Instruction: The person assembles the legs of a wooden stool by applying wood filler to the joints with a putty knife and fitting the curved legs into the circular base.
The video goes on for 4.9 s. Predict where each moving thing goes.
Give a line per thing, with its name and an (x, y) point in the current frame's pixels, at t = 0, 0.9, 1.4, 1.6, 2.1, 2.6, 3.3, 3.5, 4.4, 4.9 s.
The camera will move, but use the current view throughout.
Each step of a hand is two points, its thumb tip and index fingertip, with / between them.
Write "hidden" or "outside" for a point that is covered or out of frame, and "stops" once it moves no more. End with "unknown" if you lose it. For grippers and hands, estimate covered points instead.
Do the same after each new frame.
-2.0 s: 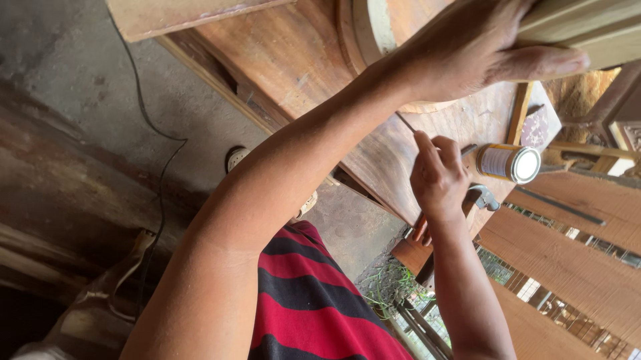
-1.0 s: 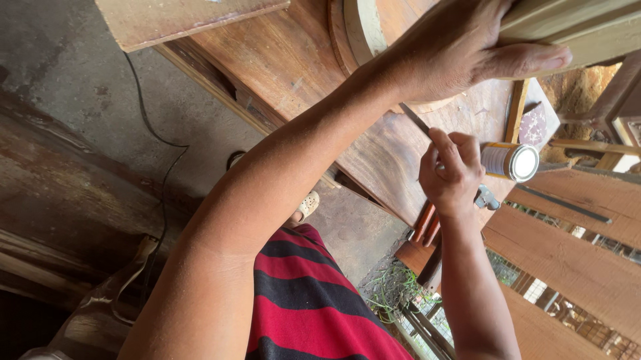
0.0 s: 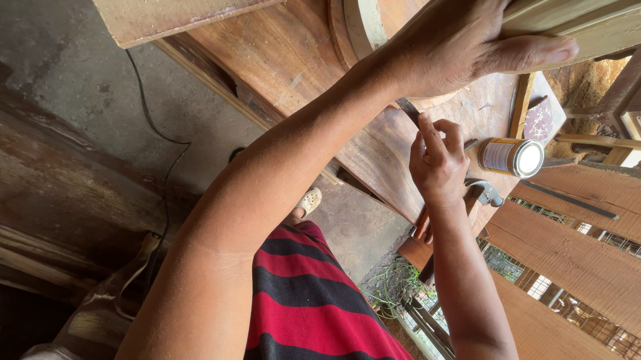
right hand: (421, 135)/(422, 114) (417, 142)/(414, 121) (421, 136)/(421, 119) (418, 139)/(416, 123) (418, 141)/(416, 125) (420, 139)/(418, 123) (439, 133)/(427, 118) (443, 135)/(434, 122) (415, 132)/(416, 114) (434, 142)/(426, 125)

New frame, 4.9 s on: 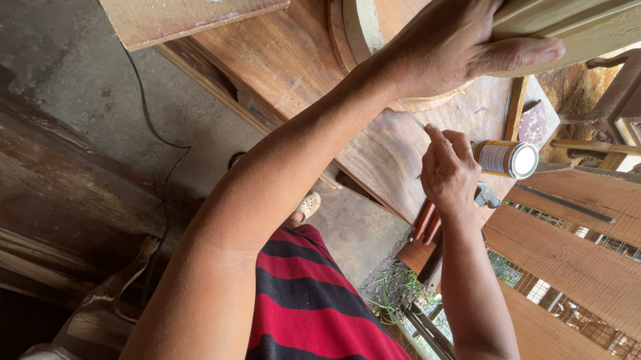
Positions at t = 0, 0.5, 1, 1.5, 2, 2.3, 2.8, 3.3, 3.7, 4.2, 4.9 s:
metal putty knife: (420, 123) (407, 118) (414, 120) (408, 118) (412, 118) (405, 115) (400, 122) (401, 123) (420, 124) (410, 153) (429, 148)
curved pale wooden stool leg: (569, 25) (566, 28) (574, 27) (568, 26) (566, 29) (566, 28) (568, 31) (577, 30) (529, 26) (535, 22) outside
left hand: (551, 59)/outside (549, 59)/(542, 5) (555, 56)/(545, 1) (546, 59)/(538, 7) (546, 60)/(538, 8) (540, 60)/(532, 19) (545, 64)/outside (537, 64)/(537, 17) (529, 73)/(530, 6) (517, 85)/(506, 40) (510, 72)/(483, 44)
right hand: (435, 142)/(427, 126) (424, 138)/(419, 120) (426, 142)/(423, 122) (422, 140)/(415, 121) (428, 139)/(422, 120) (426, 143)/(421, 121) (412, 152)/(412, 127) (412, 154)/(411, 132) (409, 155)/(426, 136) (407, 175)/(413, 158) (432, 171)/(436, 160)

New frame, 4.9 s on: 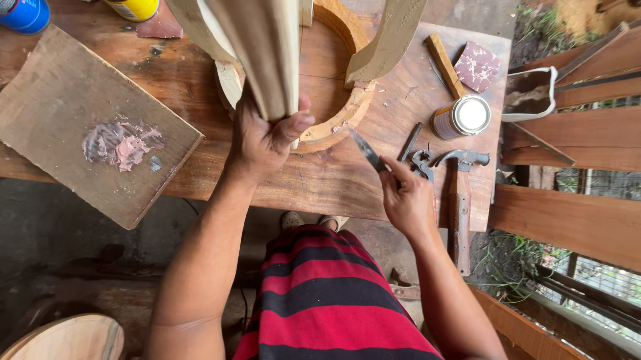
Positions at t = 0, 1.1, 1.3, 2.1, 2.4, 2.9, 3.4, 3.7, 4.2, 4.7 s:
metal putty knife: (369, 153) (326, 160) (323, 157) (307, 163) (304, 160) (308, 150) (303, 163) (306, 147) (308, 155) (307, 157)
curved pale wooden stool leg: (265, 50) (235, 64) (205, 58) (210, 46) (203, 40) (211, 33) (215, 29) (211, 29) (224, 31) (218, 33)
left hand: (310, 119)/(300, 95) (308, 132)/(305, 117) (306, 130)/(299, 119) (302, 130)/(296, 114) (297, 131)/(295, 110) (298, 128)/(294, 110) (299, 129)/(295, 110) (299, 127)/(294, 108) (296, 127)/(292, 107) (295, 127)/(287, 107)
right hand: (382, 171)/(384, 158) (345, 180)/(344, 164) (339, 176)/(339, 160) (316, 197)/(313, 173) (312, 193)/(311, 171) (318, 184)/(313, 164) (311, 199)/(312, 173) (317, 180)/(313, 161) (313, 189)/(312, 165) (317, 190)/(314, 171)

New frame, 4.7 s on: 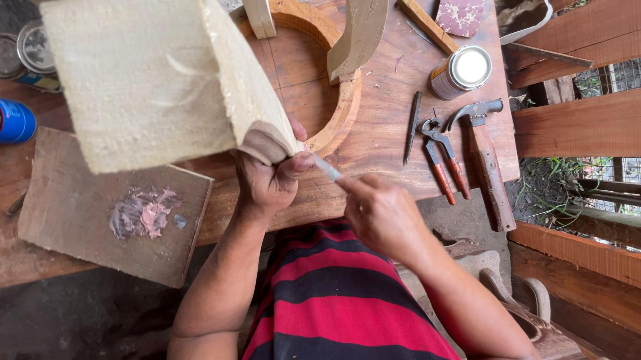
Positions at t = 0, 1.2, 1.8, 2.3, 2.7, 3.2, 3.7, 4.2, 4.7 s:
metal putty knife: (329, 170) (335, 157) (341, 168) (343, 164) (344, 157) stops
curved pale wooden stool leg: (205, 90) (267, 98) (273, 121) (268, 124) (276, 129) (272, 133) (275, 131) stops
left hand: (311, 159)/(295, 134) (314, 156)/(292, 124) (316, 162)/(290, 124) (317, 152)/(298, 124) (322, 154)/(301, 122) (320, 157)/(302, 122) (325, 164)/(307, 131) (325, 156)/(305, 127) (322, 158)/(301, 127)
right hand: (348, 201)/(339, 182) (363, 176)/(347, 161) (369, 173)/(354, 160) (373, 180)/(360, 167) (369, 166)/(361, 156) (375, 158)/(364, 149) (372, 152)/(363, 147) (371, 152)/(359, 146) (373, 159)/(360, 149)

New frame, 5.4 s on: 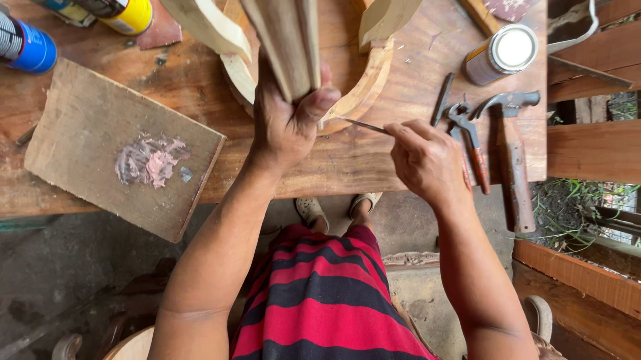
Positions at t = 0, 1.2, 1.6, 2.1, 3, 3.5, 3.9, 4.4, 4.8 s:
metal putty knife: (369, 126) (466, 72) (402, 64) (333, 56) (324, 54) (321, 57) (323, 61) stops
curved pale wooden stool leg: (286, 45) (324, 77) (191, 84) outside (218, 73) (204, 59) (198, 56) (187, 56) (187, 62)
left hand: (332, 99)/(319, 68) (329, 88)/(306, 45) (271, 89)/(257, 64) (275, 36)/(226, 8) (300, 48)/(279, 14) (290, 32)/(266, 11) (286, 23)/(272, 20) (288, 21)/(268, 17) (294, 24)/(273, 21)
right hand: (397, 139)/(386, 128) (502, 61)/(496, 58) outside (346, 36)/(339, 38) (336, 38)/(332, 41) (332, 40)/(334, 44) (334, 43)/(337, 47) (342, 39)/(339, 44) (339, 46)/(335, 54)

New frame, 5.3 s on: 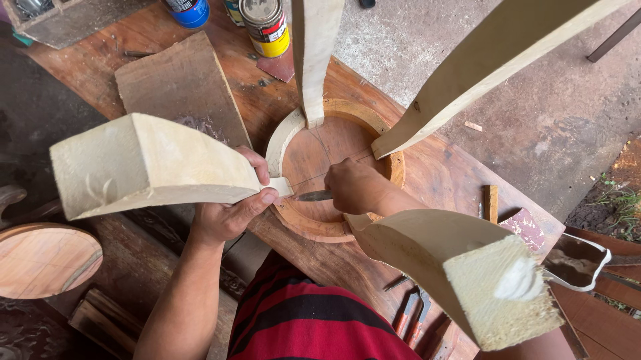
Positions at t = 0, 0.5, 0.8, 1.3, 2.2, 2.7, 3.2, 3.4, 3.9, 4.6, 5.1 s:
metal putty knife: (314, 196) (311, 194) (307, 196) (323, 186) (299, 255) (301, 246) (293, 230) hidden hidden hidden (428, 300)
curved pale wooden stool leg: (165, 167) (153, 169) (159, 167) (161, 157) (179, 203) (165, 180) (173, 184) (196, 192) (222, 202) (223, 197) (207, 185)
left hand: (273, 191)/(263, 178) (272, 192)/(262, 174) (272, 190)/(263, 174) (273, 189)/(263, 171) (257, 221)/(254, 181) (246, 216)/(242, 169) (227, 217)/(233, 165) (235, 216)/(243, 171) (227, 224)/(238, 179) (221, 226)/(236, 178) (230, 217)/(236, 192)
right hand: (345, 192)/(332, 196) (345, 192)/(329, 195) (337, 196)/(330, 199) (355, 189)/(336, 188) (300, 282)/(308, 267) (297, 278)/(302, 259) (299, 266)/(297, 247) (291, 230)/(290, 241) (284, 218)/(292, 219) (286, 253)/(290, 253) (439, 334)/(451, 326)

